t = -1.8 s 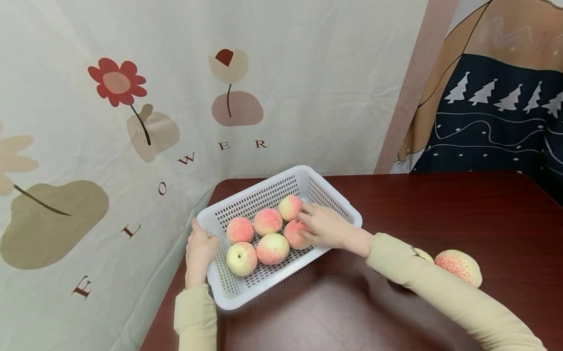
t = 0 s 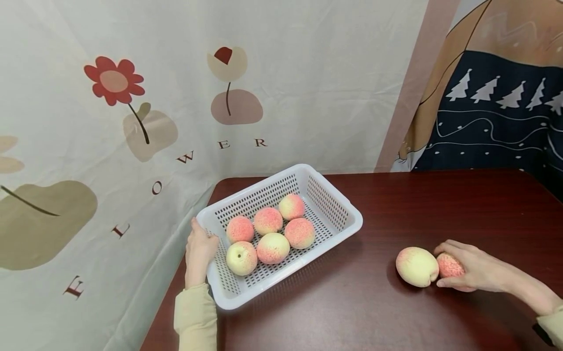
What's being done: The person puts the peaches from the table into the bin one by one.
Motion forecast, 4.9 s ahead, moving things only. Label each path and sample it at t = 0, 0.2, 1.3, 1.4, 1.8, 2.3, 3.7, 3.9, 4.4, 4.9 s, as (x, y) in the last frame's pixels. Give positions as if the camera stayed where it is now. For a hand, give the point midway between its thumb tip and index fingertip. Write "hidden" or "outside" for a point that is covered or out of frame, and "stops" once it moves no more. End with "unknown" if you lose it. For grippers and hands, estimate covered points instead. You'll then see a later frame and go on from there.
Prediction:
red-speckled yellow peach: (457, 268) (456, 268) (416, 203) (403, 199) (352, 196) (324, 209) (320, 227) stops
right hand: (428, 272) (429, 273) (393, 209) (380, 205) (333, 201) (308, 214) (301, 231) (303, 225) (342, 220) (376, 246)

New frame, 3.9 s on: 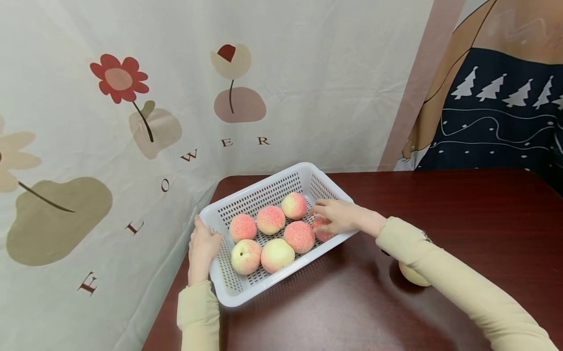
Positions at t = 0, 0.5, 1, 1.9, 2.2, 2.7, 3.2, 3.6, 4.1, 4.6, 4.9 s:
yellow peach with pink tip: (416, 272) (416, 272) (416, 272) (415, 265) (411, 261) (394, 224) (356, 189) (330, 186) (314, 193) (313, 199) (313, 200)
right hand: (306, 224) (345, 219) (379, 246) (397, 275) (394, 269) (375, 231) (338, 193) (314, 189) (298, 193) (296, 202) (295, 203)

